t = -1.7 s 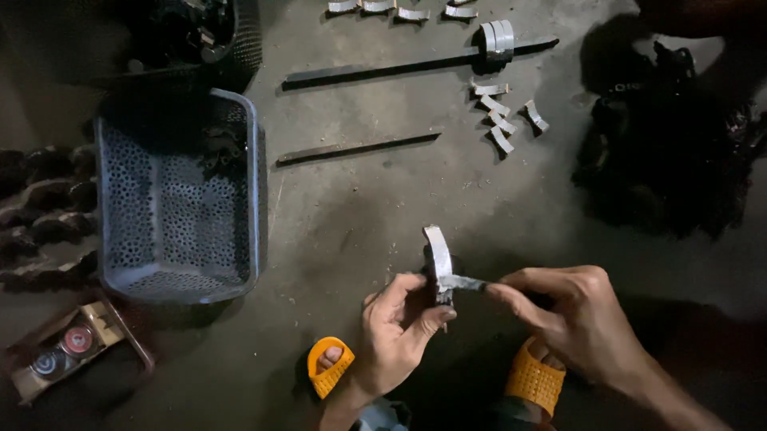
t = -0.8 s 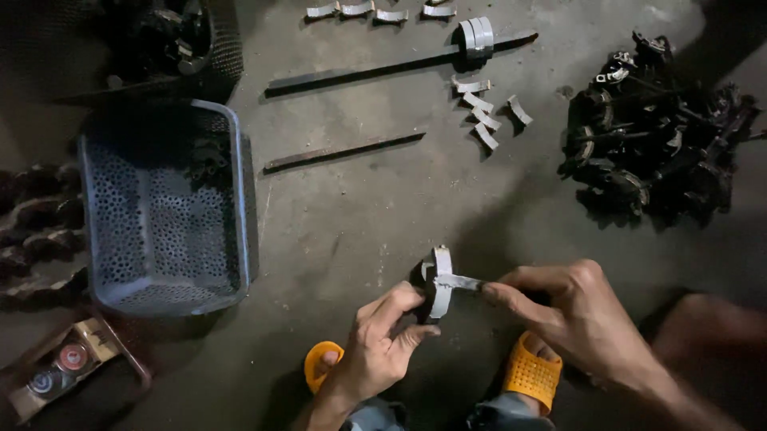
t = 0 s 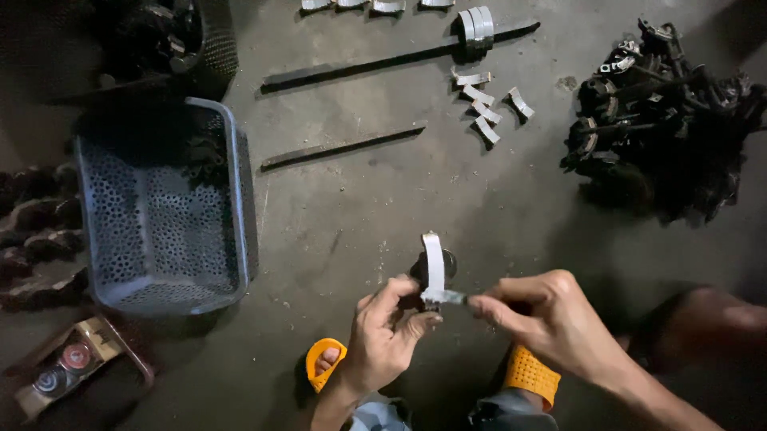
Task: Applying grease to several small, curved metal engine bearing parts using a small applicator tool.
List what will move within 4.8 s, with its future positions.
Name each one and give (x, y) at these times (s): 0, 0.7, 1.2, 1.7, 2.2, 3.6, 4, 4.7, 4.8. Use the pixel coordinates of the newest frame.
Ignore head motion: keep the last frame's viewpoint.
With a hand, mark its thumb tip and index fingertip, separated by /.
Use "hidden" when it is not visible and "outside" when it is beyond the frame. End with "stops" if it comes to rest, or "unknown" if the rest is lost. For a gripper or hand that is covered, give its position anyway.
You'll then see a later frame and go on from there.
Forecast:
flat metal applicator blade: (453, 298) (452, 290) (463, 279) (536, 213) (494, 254) (490, 248) (466, 287) (426, 335) (430, 312)
small metal grease cup: (442, 263) (442, 263) (442, 263) (442, 263) (442, 263) (388, 266) (382, 291) (404, 312) (402, 293)
curved metal bearing part: (434, 268) (424, 264) (446, 284) (450, 251) (454, 9) (454, 37) stops
left hand: (441, 317)/(427, 298) (435, 317)/(422, 297) (436, 334)/(429, 310) (435, 309)/(427, 291) (437, 70)/(435, 63) (392, 297)/(374, 253) (358, 299)/(391, 257) (387, 312)/(413, 274) (361, 270)/(409, 256)
right hand: (475, 310)/(474, 315) (478, 307)/(479, 306) (486, 291)/(494, 313) (547, 236)/(541, 264) (510, 271)/(498, 284) (509, 275)/(499, 272) (509, 308)/(503, 294) (446, 345)/(461, 370) (464, 328)/(461, 341)

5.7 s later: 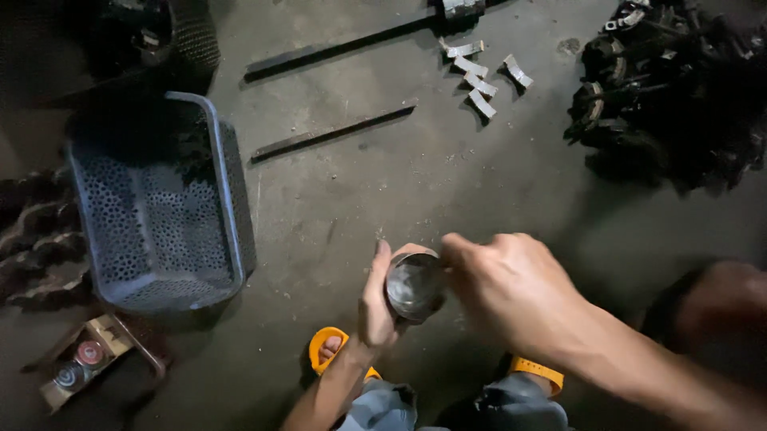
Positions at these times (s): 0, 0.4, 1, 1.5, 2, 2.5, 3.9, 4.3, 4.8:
flat metal applicator blade: (425, 289) (423, 285) (448, 261) (441, 275) (427, 300) (446, 282) (449, 224) (451, 225) (472, 266)
small metal grease cup: (415, 286) (409, 284) (420, 283) (418, 281) (413, 285) (397, 271) (451, 250) stops
curved metal bearing part: hidden hidden hidden hidden hidden hidden (203, 133) (240, 224) (424, 242)
left hand: (378, 243)/(434, 259) (377, 240)/(424, 262) (385, 237)/(434, 268) (384, 241)/(429, 262) (380, 261)/(423, 254) (371, 250)/(421, 237) (226, 140)/(206, 137) (241, 226)/(250, 220) (434, 295)/(426, 276)
right hand: (459, 280)/(459, 275) (461, 297)/(449, 286) (472, 266)/(484, 261) (475, 281)/(475, 275) (448, 309)/(461, 314) (489, 309)/(490, 290) (469, 238)/(466, 249) (474, 240)/(466, 244) (496, 283)/(506, 260)

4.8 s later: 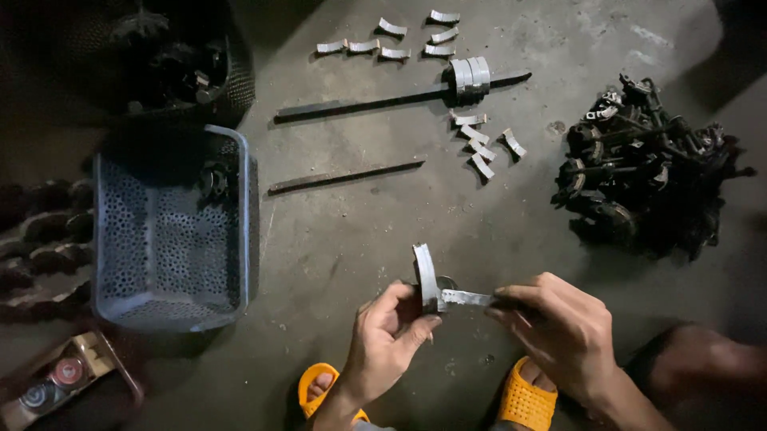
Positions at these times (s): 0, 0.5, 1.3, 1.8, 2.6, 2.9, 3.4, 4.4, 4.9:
flat metal applicator blade: (470, 299) (479, 302) (474, 308) (458, 312) (468, 319) (473, 306) (464, 325) (476, 314) (485, 310)
curved metal bearing part: (427, 277) (436, 289) (446, 304) (441, 298) (434, 297) (433, 296) (435, 297) (455, 321) (444, 312)
left hand: (434, 326)/(427, 308) (444, 340)/(436, 322) (448, 355)/(443, 333) (445, 352)/(442, 328) (443, 346)/(434, 327) (444, 344)/(433, 326) (445, 346)/(436, 329) (450, 362)/(442, 340) (448, 357)/(438, 342)
right hand: (490, 316)/(499, 294) (510, 322)/(507, 299) (512, 317)/(495, 306) (487, 322)/(483, 325) (503, 340)/(508, 333) (506, 328)/(502, 316) (496, 343)/(497, 338) (508, 330)/(508, 329) (516, 329)/(507, 331)

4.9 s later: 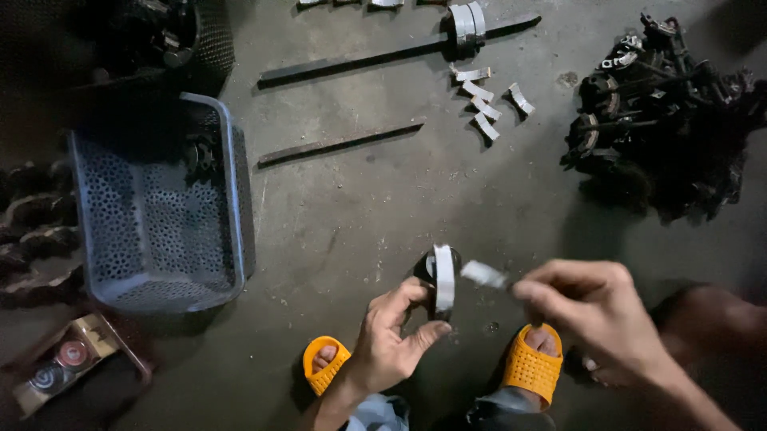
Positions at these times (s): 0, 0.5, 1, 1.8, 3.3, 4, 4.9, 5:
flat metal applicator blade: (489, 277) (477, 278) (463, 303) (477, 284) (503, 277) (512, 274) (484, 307) (521, 257)
curved metal bearing part: (445, 280) (436, 272) (436, 271) (454, 291) (455, 299) (453, 296) (446, 273) (432, 250)
left hand: (448, 326)/(438, 311) (442, 319)/(432, 305) (444, 323)/(433, 307) (449, 337)/(435, 312) (451, 342)/(436, 320) (450, 339)/(436, 321) (438, 317)/(432, 297) (433, 291)/(428, 275)
right hand: (522, 296)/(512, 297) (512, 302)/(511, 301) (500, 321)/(499, 319) (509, 300)/(516, 301) (543, 299)/(531, 279) (551, 298)/(543, 281) (528, 322)/(516, 303) (551, 284)/(544, 268)

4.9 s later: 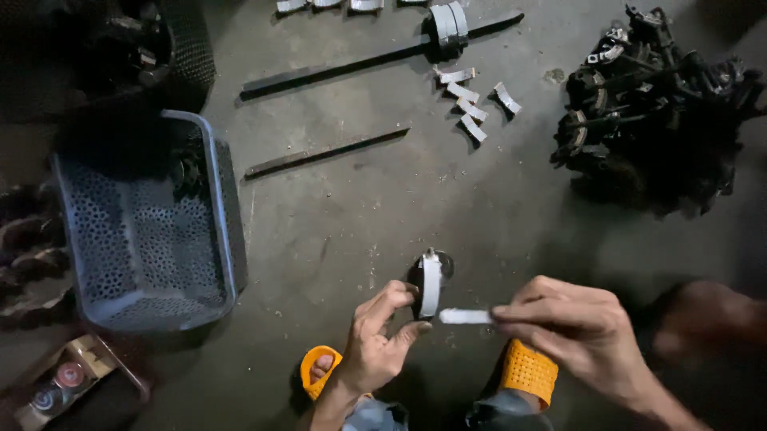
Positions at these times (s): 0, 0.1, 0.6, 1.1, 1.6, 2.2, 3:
flat metal applicator blade: (470, 316) (505, 263) (483, 261) (475, 252) (452, 247) (445, 265) hidden
curved metal bearing part: (430, 285) (416, 262) (408, 26) (432, 20) stops
left hand: (426, 328)/(418, 308) (419, 302)/(414, 286) (412, 59)/(406, 48) (419, 77)/(417, 66) (395, 289)/(392, 274) (312, 343)/(308, 332) (348, 312)/(351, 304)
right hand: (513, 328)/(500, 311) (535, 289)/(528, 274) (504, 282)/(500, 271) (496, 268)/(488, 265) (467, 274)/(459, 255) (460, 282)/(453, 276) (638, 156)/(633, 143)

